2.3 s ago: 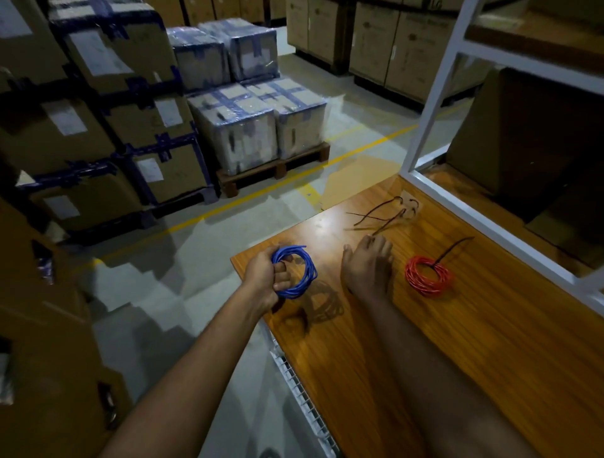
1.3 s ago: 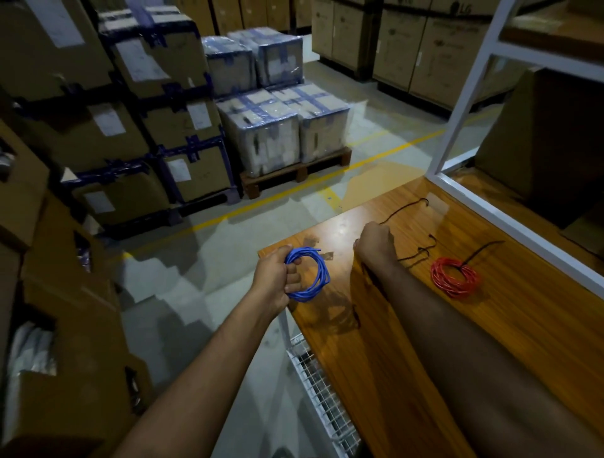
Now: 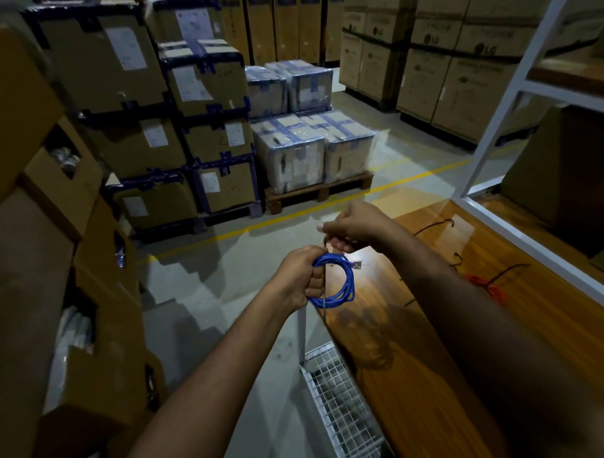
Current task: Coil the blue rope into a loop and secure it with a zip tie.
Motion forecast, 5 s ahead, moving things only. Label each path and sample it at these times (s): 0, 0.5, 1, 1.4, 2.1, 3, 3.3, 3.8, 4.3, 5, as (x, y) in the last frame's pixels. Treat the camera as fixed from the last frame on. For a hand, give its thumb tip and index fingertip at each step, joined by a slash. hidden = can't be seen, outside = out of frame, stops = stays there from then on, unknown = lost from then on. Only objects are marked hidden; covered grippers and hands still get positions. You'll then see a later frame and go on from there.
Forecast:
blue rope coil: (331, 280) (325, 276) (320, 288) (332, 288) (329, 292) (327, 292) (327, 294) (328, 294) (318, 287) (315, 285)
black zip tie: (325, 279) (321, 276) (319, 280) (332, 276) (329, 274) (329, 254) (329, 251) (328, 246) (307, 242) (303, 228)
left hand: (320, 252)/(323, 261) (319, 258)/(322, 267) (314, 260)/(314, 267) (319, 257)/(321, 264) (319, 259)/(322, 266) (319, 255)/(324, 265) (324, 252)/(328, 265) (321, 258)/(328, 266) (307, 253)/(312, 258) (298, 250)/(303, 263)
right hand: (322, 226)/(333, 241) (324, 316)/(311, 303) (331, 286)/(329, 281) (343, 251)/(339, 241) (336, 254)/(337, 252) (325, 250)/(329, 241) (324, 246)/(326, 249) (327, 228)/(329, 238) (308, 238)/(312, 248) (299, 221)/(300, 227)

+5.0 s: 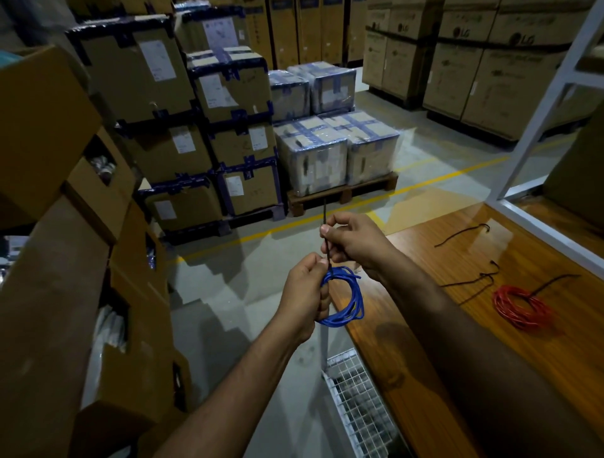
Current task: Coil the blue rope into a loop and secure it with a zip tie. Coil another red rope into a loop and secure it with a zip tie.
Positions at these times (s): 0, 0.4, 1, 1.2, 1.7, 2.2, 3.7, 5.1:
blue rope coil: (340, 297) (341, 294) (363, 306) (393, 319) (564, 395) outside outside outside
black zip tie: (327, 236) (324, 233) (362, 242) (401, 275) outside outside outside outside
left hand: (322, 258)/(326, 271) (320, 263)/(323, 275) (345, 267)/(360, 273) (379, 275)/(383, 286) (535, 331)/(534, 343) (599, 404)/(598, 384) outside outside
right hand: (323, 228)/(323, 234) (321, 221)/(321, 229) (357, 243)/(357, 252) (407, 249)/(394, 260) (559, 375)/(547, 337) outside outside unknown

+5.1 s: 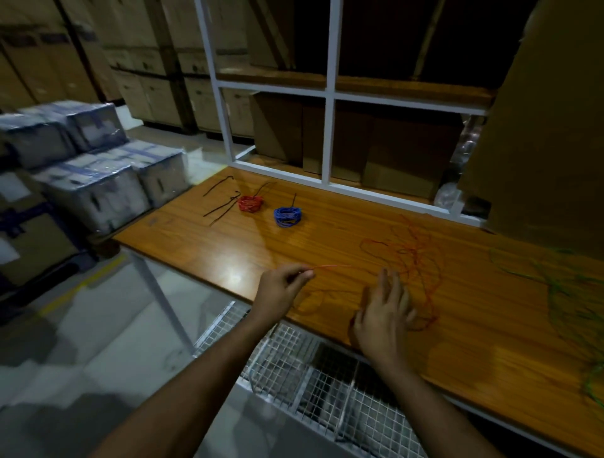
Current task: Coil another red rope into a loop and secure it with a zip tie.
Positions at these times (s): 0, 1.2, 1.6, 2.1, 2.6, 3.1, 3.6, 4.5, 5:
long red rope: (406, 260) (287, 182) (265, 196) (232, 202) (259, 193) (249, 201) (210, 140) (241, 166) (180, 168)
left hand: (312, 273)/(315, 273) (211, 143)/(237, 152) (195, 143)/(219, 139) (186, 148)/(213, 152) (226, 178)/(239, 193) (217, 185)/(215, 206) (141, 124)/(147, 137) (161, 182)/(176, 196) (91, 178)/(112, 190)
right hand: (361, 312)/(383, 274) (313, 228)/(311, 251) (303, 255)/(301, 258) (275, 250)/(259, 250) (276, 149)/(274, 152) (283, 160)/(287, 189) (282, 232)/(271, 228) (286, 181)/(276, 181) (316, 193)/(300, 196)

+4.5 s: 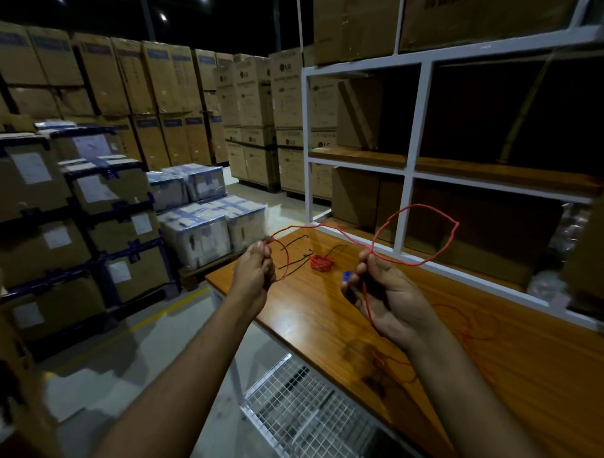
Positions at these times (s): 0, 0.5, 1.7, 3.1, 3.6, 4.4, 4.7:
long red rope: (321, 231) (269, 228) (260, 241) (286, 262) (310, 279) (280, 230) (289, 250)
left hand: (260, 241)/(270, 254) (214, 233)/(227, 244) (208, 240)/(221, 250) (269, 236)/(278, 250) (295, 254)/(293, 272) (254, 213)/(256, 225) (263, 230)/(269, 242)
right hand: (367, 256)/(359, 256) (392, 268)/(377, 268) (415, 321)/(412, 323) (294, 295)/(276, 297) (320, 246)/(329, 267) (344, 306)/(341, 303) (292, 319)/(289, 323)

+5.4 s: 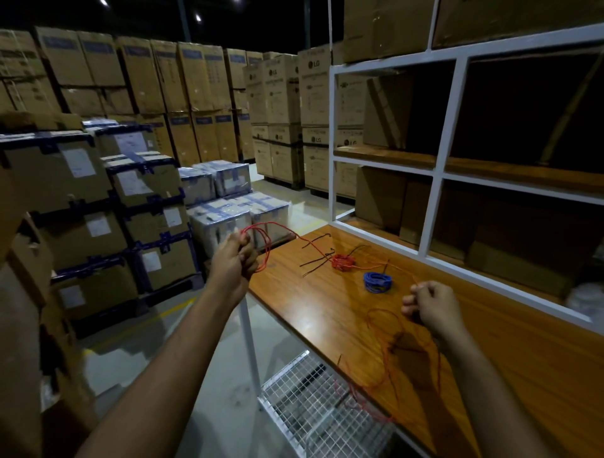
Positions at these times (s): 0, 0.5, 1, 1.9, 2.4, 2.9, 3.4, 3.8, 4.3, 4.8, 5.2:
long red rope: (262, 244) (287, 246) (303, 253) (257, 248) (277, 251) (302, 257) (303, 250) (329, 274) (317, 255) (307, 230) (320, 260)
left hand: (238, 229)/(247, 244) (265, 225)/(273, 241) (281, 222)/(276, 246) (235, 232)/(242, 244) (253, 228)/(257, 243) (282, 227)/(282, 241) (284, 225)/(291, 239) (314, 241)/(316, 257) (299, 224)/(299, 242) (290, 206)/(289, 219) (313, 234)/(319, 249)
right hand: (419, 286)/(409, 289) (343, 307)/(333, 299) (393, 284)/(390, 284) (363, 284)/(358, 289) (367, 285)/(358, 285) (317, 319)/(312, 307) (297, 320)/(288, 318) (329, 242)/(337, 242) (351, 308)/(340, 307) (340, 333)/(333, 332) (339, 262)/(324, 252)

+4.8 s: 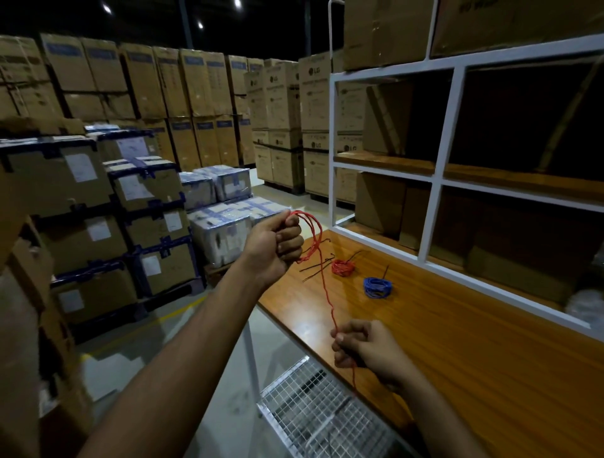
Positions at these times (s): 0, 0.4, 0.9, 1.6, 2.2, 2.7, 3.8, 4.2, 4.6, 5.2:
long red rope: (308, 236) (320, 266) (336, 262) (326, 243) (360, 304) (331, 294) (334, 268) (343, 283) (363, 307) (336, 311)
left hand: (291, 212)/(290, 225) (313, 240)/(319, 254) (319, 234)/(315, 249) (308, 216)/(315, 230) (349, 270)/(354, 293) (320, 262)/(323, 280) (316, 246)/(319, 260) (329, 257)/(334, 276) (352, 272)/(355, 295) (336, 276)/(328, 294)
right hand: (340, 339)/(333, 337) (339, 268)/(324, 258) (361, 255)/(367, 291) (317, 326)/(307, 327) (374, 224)/(381, 232) (396, 304)/(383, 306) (353, 363)/(345, 361) (353, 314)/(332, 303) (363, 275)/(361, 265) (398, 298)/(396, 272)

